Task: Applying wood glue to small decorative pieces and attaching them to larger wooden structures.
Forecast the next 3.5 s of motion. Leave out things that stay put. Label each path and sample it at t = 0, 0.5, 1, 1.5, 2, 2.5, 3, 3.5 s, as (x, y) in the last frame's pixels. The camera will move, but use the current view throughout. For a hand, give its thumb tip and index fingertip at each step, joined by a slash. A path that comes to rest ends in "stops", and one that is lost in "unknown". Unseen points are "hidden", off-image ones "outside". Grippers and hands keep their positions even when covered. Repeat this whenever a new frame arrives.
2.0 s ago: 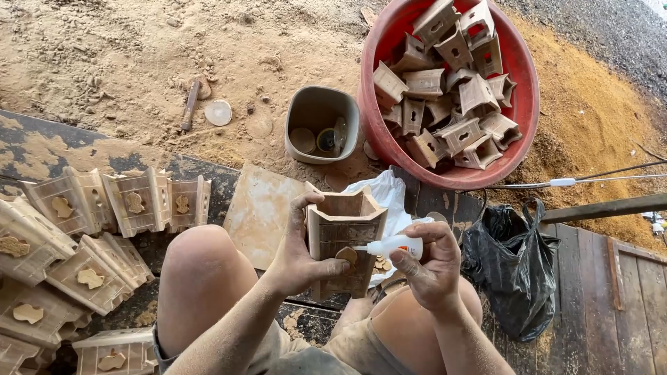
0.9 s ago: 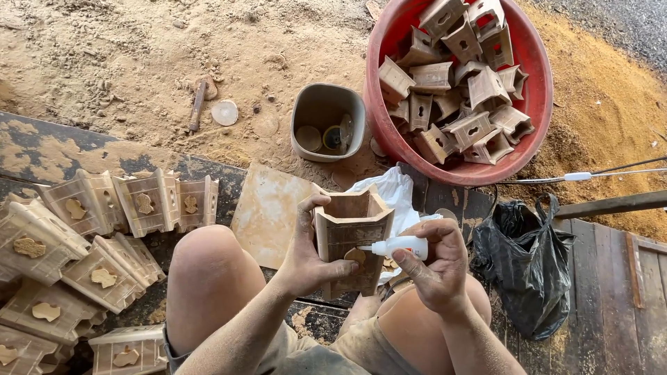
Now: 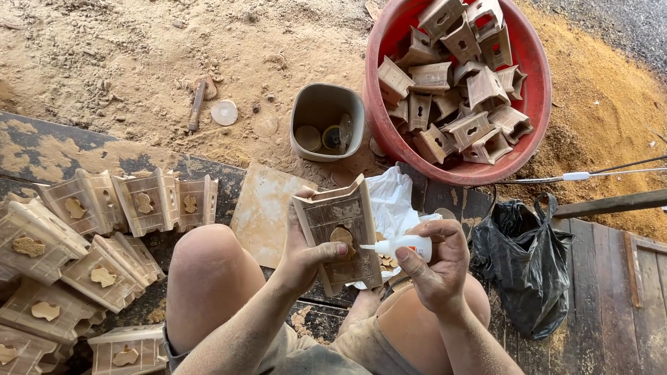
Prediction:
small white glue bottle: (405, 248) (400, 248) (398, 249) (407, 247) (415, 245) (393, 245) (386, 246) (382, 248)
left hand: (343, 248)/(315, 197) (347, 248)/(321, 199) (348, 249)/(322, 200) (351, 251)/(326, 203) (337, 235)/(315, 197) (329, 222)/(309, 205) (333, 222)/(310, 205) (336, 223)/(313, 206)
right hand: (401, 252)/(423, 235) (393, 251)/(415, 236) (390, 249)/(413, 236) (401, 248)/(422, 234) (413, 247)/(435, 234) (385, 256)/(413, 243) (375, 256)/(402, 246) (370, 255)/(396, 246)

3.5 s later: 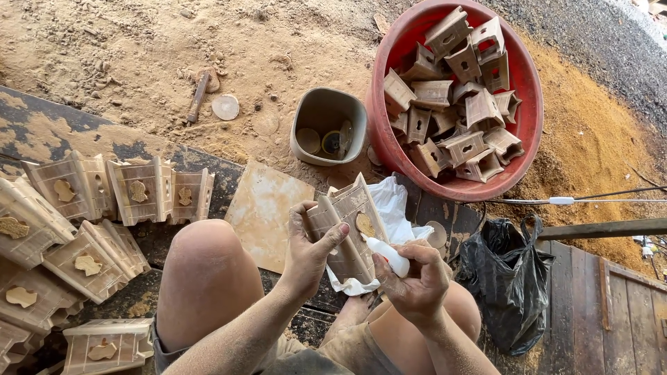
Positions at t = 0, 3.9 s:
small white glue bottle: (388, 255) (440, 298)
hollow wooden holder with ornament: (348, 231) outside
left hand: (343, 227)/(320, 208) (287, 222)/(293, 201)
right hand: (375, 261)/(402, 254) (435, 297)/(444, 294)

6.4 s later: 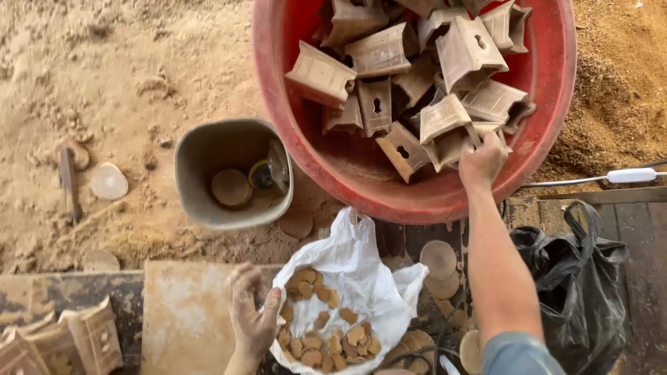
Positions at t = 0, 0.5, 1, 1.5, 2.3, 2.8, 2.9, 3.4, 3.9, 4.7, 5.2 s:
hollow wooden holder with keyhole: (445, 121) (268, 349) (248, 374) (235, 338) (242, 350) (243, 352) (240, 349) hidden hidden hidden hidden
hollow wooden holder with keyhole: (466, 144) (285, 290) (262, 323) (262, 316) (266, 320) (264, 322) (261, 318) hidden hidden hidden hidden
large hollow wooden holder with keyhole: (375, 105) (375, 105) (375, 105) (375, 105) (375, 105) (364, 117) (367, 118) (374, 105) (529, 157) (545, 208) (556, 194)
hollow wooden holder with keyhole: (402, 150) (402, 150) (402, 150) (402, 150) (402, 150) (390, 164) (392, 165) (399, 165) (447, 208) (450, 246) (458, 241)
hollow wooden holder with keyhole: (320, 75) (320, 75) (320, 75) (320, 75) (320, 75) (320, 75) (320, 75) (320, 75) (312, 65) (311, 63) (338, 46)
hollow wooden holder with keyhole: (342, 116) (342, 116) (342, 116) (342, 116) (342, 116) (342, 116) (342, 116) hidden hidden (346, 122) (372, 123)
left hand: (276, 293)/(260, 274) (227, 346)/(219, 294) (226, 359)/(222, 322) (193, 332)/(212, 314) (212, 341)/(219, 325) (199, 351)/(215, 325) (204, 354)/(212, 322) (334, 155)/(340, 115) (345, 101)/(350, 91) (345, 100)/(345, 96) (372, 88)/(388, 66)
right hand: (471, 145)/(469, 136) (299, 329)/(310, 325) (356, 262)/(358, 232) (400, 120)/(432, 118) (369, 118)/(374, 92) (365, 147)/(364, 118) (362, 153)/(365, 122) (389, 142)/(383, 124) (492, 191)/(524, 185) (482, 240)/(536, 223) (483, 245)/(509, 220)

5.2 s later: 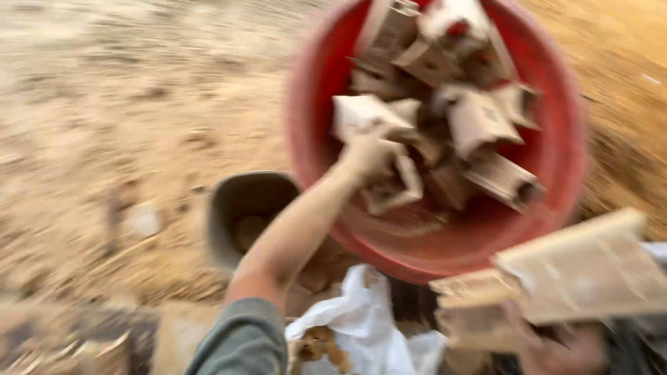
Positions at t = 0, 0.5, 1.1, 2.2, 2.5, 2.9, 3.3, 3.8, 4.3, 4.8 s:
large hollow wooden holder with keyhole: (584, 271) (448, 226) (281, 327) (276, 322) (279, 309) (280, 305) (284, 312) (340, 318) (345, 335) outside
hollow wooden holder with keyhole: (479, 310) (405, 312) hidden outside (327, 347) (327, 355) (327, 364) stops
hollow wooden holder with keyhole: (367, 119) (43, 233) hidden outside outside outside outside outside hidden hidden
hollow wooden holder with keyhole: (394, 185) (179, 317) (154, 371) (161, 374) (170, 352) (158, 369) outside outside outside outside
left hand: (396, 155)/(411, 137) (136, 305)/(115, 295) outside outside outside outside outside outside outside outside
right hand: (506, 318)/(534, 293) (413, 312)/(441, 271) outside/(302, 359) outside/(285, 340) outside/(288, 329) (290, 372)/(292, 313) outside/(297, 332) outside/(348, 364) outside outside

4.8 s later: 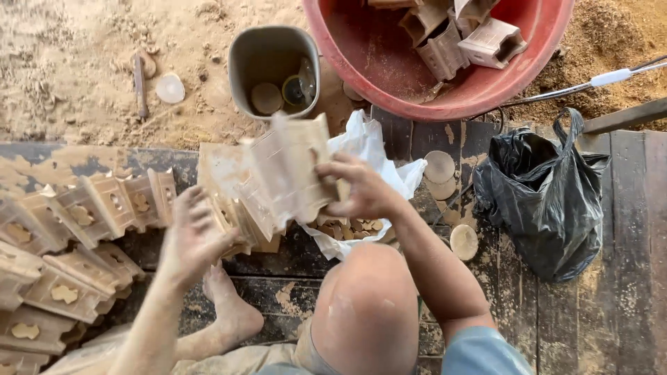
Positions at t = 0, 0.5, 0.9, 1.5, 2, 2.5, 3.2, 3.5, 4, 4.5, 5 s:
large hollow wooden holder with keyhole: (292, 169) (243, 151) (255, 158) (227, 178) (208, 180) (179, 217) (212, 214) (197, 217) (198, 222) (193, 222) (181, 225)
small flat wooden ornament: hidden hidden hidden (294, 213) (288, 166) (259, 206) (214, 213) (201, 223) (201, 230) (197, 229) (189, 233)
left hand: (243, 234)/(201, 186) (226, 169)/(230, 151) (233, 179)/(235, 175) (162, 234)/(180, 121) (181, 210)/(140, 145) (158, 221)/(108, 163) (198, 211)/(173, 159) (191, 220)/(162, 156) (183, 228)/(157, 155) (189, 235)/(155, 156) (171, 239)/(147, 162)
right hand: (324, 210)/(316, 177) (364, 200)/(359, 190) (362, 203)/(362, 195) (273, 231)/(305, 220) (289, 175)/(292, 169) (273, 214)/(290, 194) (201, 254)/(221, 184) (203, 254)/(206, 203) (206, 255)/(208, 215) (200, 258)/(201, 217) (189, 274)/(199, 227)

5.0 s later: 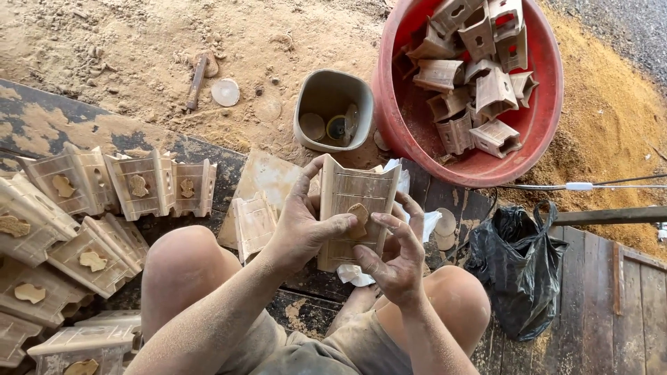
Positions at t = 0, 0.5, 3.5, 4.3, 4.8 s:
small white glue bottle: hidden hidden (466, 195) (405, 209) (402, 214)
large hollow wooden holder with keyhole: (355, 213) (357, 215) (332, 203) (351, 204) (353, 208)
small flat wooden ornament: (357, 220) (359, 220) (333, 204) (354, 209) (356, 214)
left hand: (356, 220)/(326, 158) (358, 220)/(329, 156) (333, 205)/(305, 158) (354, 208)/(320, 157) (355, 212)/(323, 160)
right hand: (350, 251)/(373, 217) (360, 239)/(372, 222) (446, 208)/(461, 175) (407, 217)/(404, 202) (411, 210)/(411, 207)

